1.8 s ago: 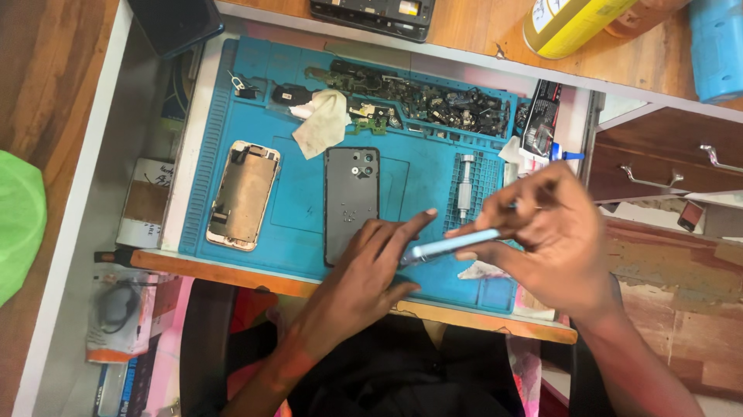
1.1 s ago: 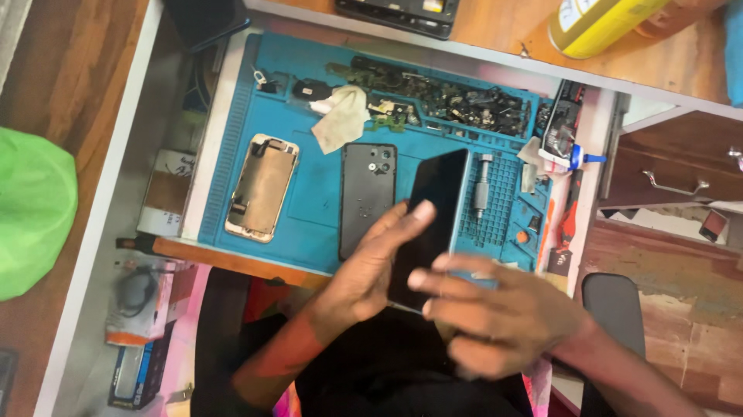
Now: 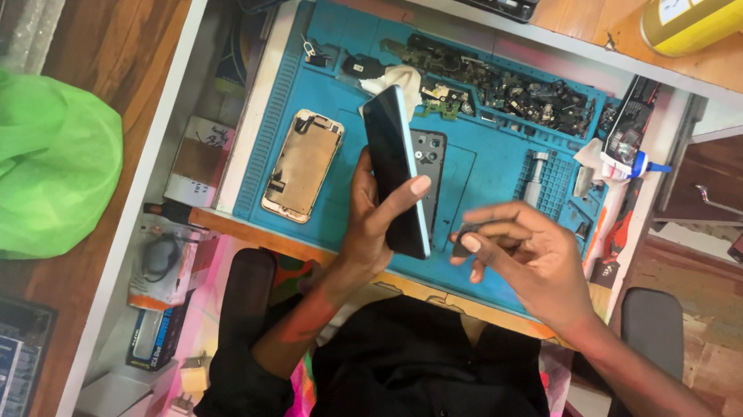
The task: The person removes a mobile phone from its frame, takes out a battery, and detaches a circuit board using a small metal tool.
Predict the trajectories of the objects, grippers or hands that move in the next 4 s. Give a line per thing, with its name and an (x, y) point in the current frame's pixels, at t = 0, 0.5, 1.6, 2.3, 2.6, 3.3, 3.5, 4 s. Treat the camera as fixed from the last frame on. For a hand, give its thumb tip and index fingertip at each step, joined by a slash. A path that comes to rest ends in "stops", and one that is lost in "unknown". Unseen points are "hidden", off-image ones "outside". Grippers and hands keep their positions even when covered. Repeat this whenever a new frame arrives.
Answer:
light blue smartphone with black screen: (397, 169) (391, 170) (379, 175) (359, 161) (366, 169) (367, 170) (366, 171) (359, 169)
small dark pry pick: (466, 242) (451, 237) (447, 229) (485, 202) (485, 203) (486, 204) (486, 204) hidden
silver precision screwdriver: (535, 180) (535, 180) (535, 180) (551, 177) (555, 192) stops
left hand: (420, 184)/(407, 143) (431, 191)/(396, 135) (436, 197)/(359, 141) (410, 173)/(362, 126) (413, 180)/(370, 144) (413, 180)/(363, 155) (411, 180)/(363, 152) (401, 173)/(362, 144)
right hand: (473, 242)/(465, 217) (466, 242)/(456, 222) (448, 242)/(458, 229) (496, 199)/(506, 170) (425, 230)/(420, 207) (421, 226)/(418, 210) (426, 222)/(417, 208) (435, 214)/(424, 197)

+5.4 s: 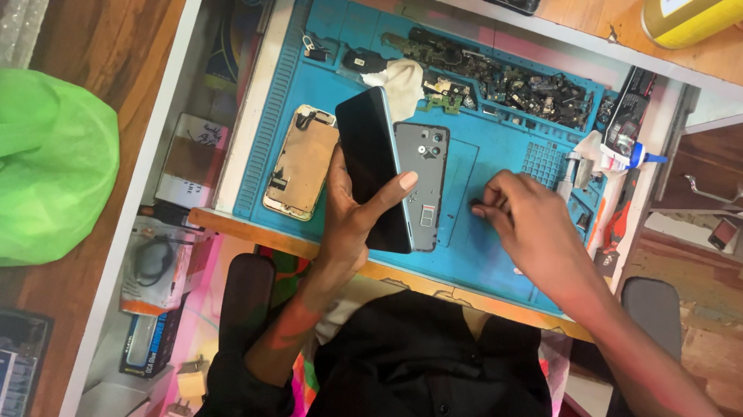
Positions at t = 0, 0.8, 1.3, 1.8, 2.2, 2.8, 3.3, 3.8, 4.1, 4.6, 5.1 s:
light blue smartphone with black screen: (375, 169) (373, 165) (366, 167) (365, 171) (366, 178) (363, 176) (384, 193) (398, 219) (403, 215) (411, 231) (417, 232)
small dark pry pick: (476, 207) (431, 232) (427, 226) (426, 218) (425, 212) (432, 223) (439, 216) (453, 219) (459, 225) (479, 230) (483, 229)
left hand: (412, 184)/(378, 123) (418, 183)/(376, 122) (411, 183)/(358, 128) (412, 186)/(353, 141) (415, 193)/(349, 159) (392, 180)/(348, 135) (414, 195)/(382, 152) (437, 234)/(391, 188) (439, 228)/(405, 182) (439, 244)/(404, 196) (444, 247)/(397, 202)
right hand: (486, 208)/(489, 198) (439, 235)/(438, 222) (435, 231)/(440, 226) (431, 229)/(438, 224) (429, 223)/(435, 216) (438, 224)/(445, 215) (448, 222)/(450, 206) (462, 228)/(467, 216) (465, 235)/(474, 223) (494, 232)/(507, 212) (494, 235)/(507, 217)

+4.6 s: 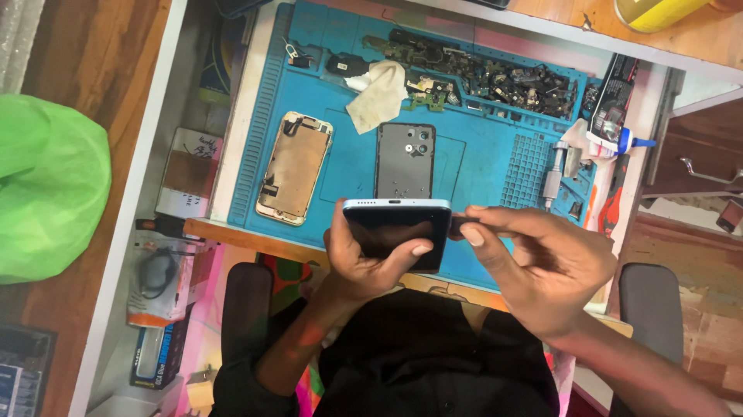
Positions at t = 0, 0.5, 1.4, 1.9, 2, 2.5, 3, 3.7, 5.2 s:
light blue smartphone with black screen: (397, 232) (403, 233) (419, 243) (379, 220) (397, 236) (415, 237) (417, 236) (437, 232) (460, 221)
small dark pry pick: (459, 227) (462, 226) (470, 237) (484, 220) (487, 217) (481, 227) (480, 226) (491, 213) hidden
left hand: (426, 243)/(388, 199) (432, 246)/(382, 205) (446, 259)/(410, 228) (407, 227)/(357, 191) (421, 248)/(382, 193) (432, 255)/(403, 202) (433, 258)/(404, 207) (439, 260)/(413, 228) (460, 246)/(448, 212)
right hand: (474, 228)/(486, 208) (473, 231)/(485, 212) (471, 247)/(493, 236) (467, 262)/(472, 245) (497, 219)/(499, 196) (496, 227)/(503, 207) (496, 232)/(501, 214) (502, 222)/(505, 216) (511, 240)/(510, 208)

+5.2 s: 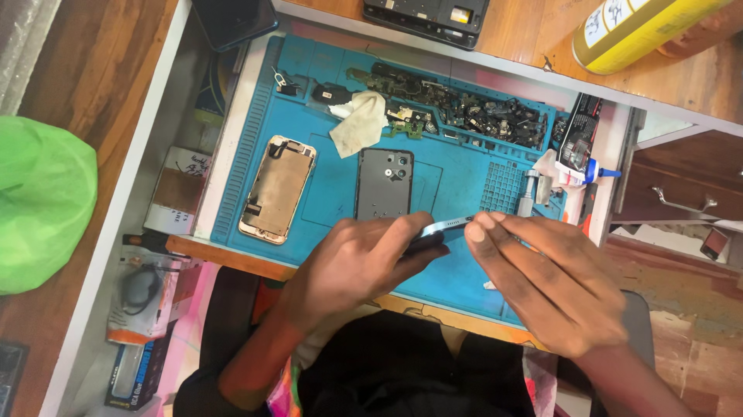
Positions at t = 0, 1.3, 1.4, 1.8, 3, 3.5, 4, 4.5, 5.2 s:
light blue smartphone with black screen: (437, 233) (425, 237) (439, 218) (440, 169) (340, 189) (334, 188) (337, 192) (362, 196) (376, 201)
small dark pry pick: hidden (515, 209) (531, 199) hidden (411, 235) (412, 223) (411, 220) (433, 222) (426, 220)
left hand: (437, 257)/(425, 225) (448, 260)/(447, 145) (416, 221)/(378, 131) (409, 233)/(392, 191) (370, 196)/(335, 153) (381, 199)/(315, 153) (384, 203)/(316, 160) (382, 202)/(356, 164) (405, 210)/(379, 173)
right hand: (480, 250)/(476, 220) (459, 228)/(507, 211) (477, 203)/(525, 198) (479, 214)/(495, 183) (421, 245)/(424, 227) (416, 237)/(419, 225) (421, 228)/(420, 216) (439, 226)/(447, 214) (431, 230)/(439, 218)

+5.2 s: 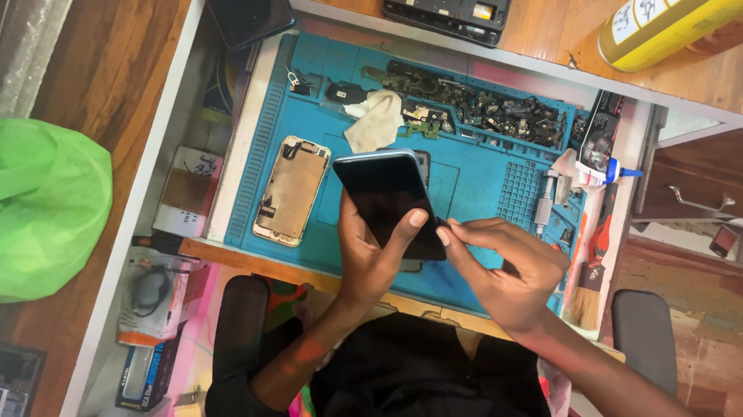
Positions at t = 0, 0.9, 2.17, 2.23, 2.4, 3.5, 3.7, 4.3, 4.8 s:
light blue smartphone with black screen: (390, 204) (395, 212) (414, 221) (414, 221) (414, 221) (419, 225) (420, 222) stops
small dark pry pick: (442, 225) (443, 231) (462, 219) (462, 219) (462, 220) (467, 219) (470, 217) (472, 214) (475, 225)
left hand: (420, 214)/(393, 175) (420, 223)/(396, 173) (454, 263)/(413, 172) (454, 263)/(412, 171) (454, 263)/(413, 171) (462, 250)/(416, 204) (465, 257)/(413, 174) (457, 258)/(420, 165) (456, 256)/(418, 168)
right hand: (447, 235)/(456, 223) (451, 238)/(451, 225) (478, 229)/(479, 211) (476, 229)/(479, 211) (475, 230)/(478, 213) (477, 233)/(488, 226) (484, 225)/(487, 207) (479, 226)/(487, 192) (480, 222)/(467, 207)

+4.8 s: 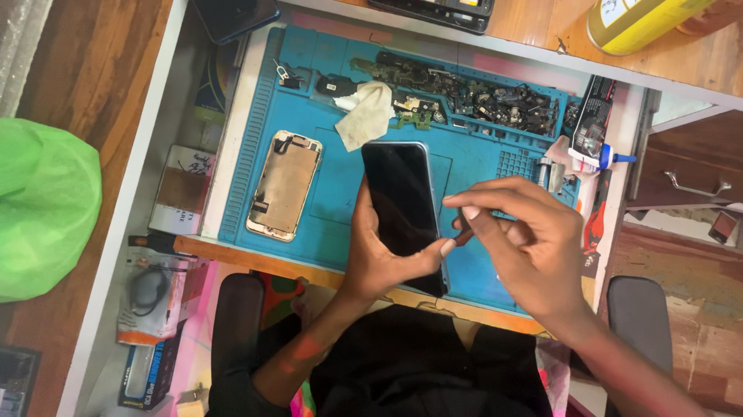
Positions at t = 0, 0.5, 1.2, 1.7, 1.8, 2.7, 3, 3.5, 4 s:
light blue smartphone with black screen: (405, 213) (405, 215) (421, 217) (424, 220) (427, 221) (416, 222) (416, 222) (418, 221) (410, 221)
small dark pry pick: (464, 215) (472, 223) (481, 233) (477, 227) (476, 226) (469, 213) (467, 210) (465, 204) (504, 193)
left hand: (447, 248)/(406, 160) (452, 256)/(413, 167) (453, 259)/(419, 173) (458, 264)/(425, 188) (459, 266)/(428, 190) (456, 269)/(421, 175) (457, 263)/(416, 175) (457, 252)/(410, 197) (449, 260)/(385, 172)
right hand: (470, 212)/(456, 198) (444, 237)/(443, 228) (461, 224)/(470, 219) (465, 226)/(473, 208) (468, 229)/(473, 213) (475, 213)/(477, 182) (478, 216)/(492, 185) (474, 210)/(504, 179) (513, 191)/(508, 166)

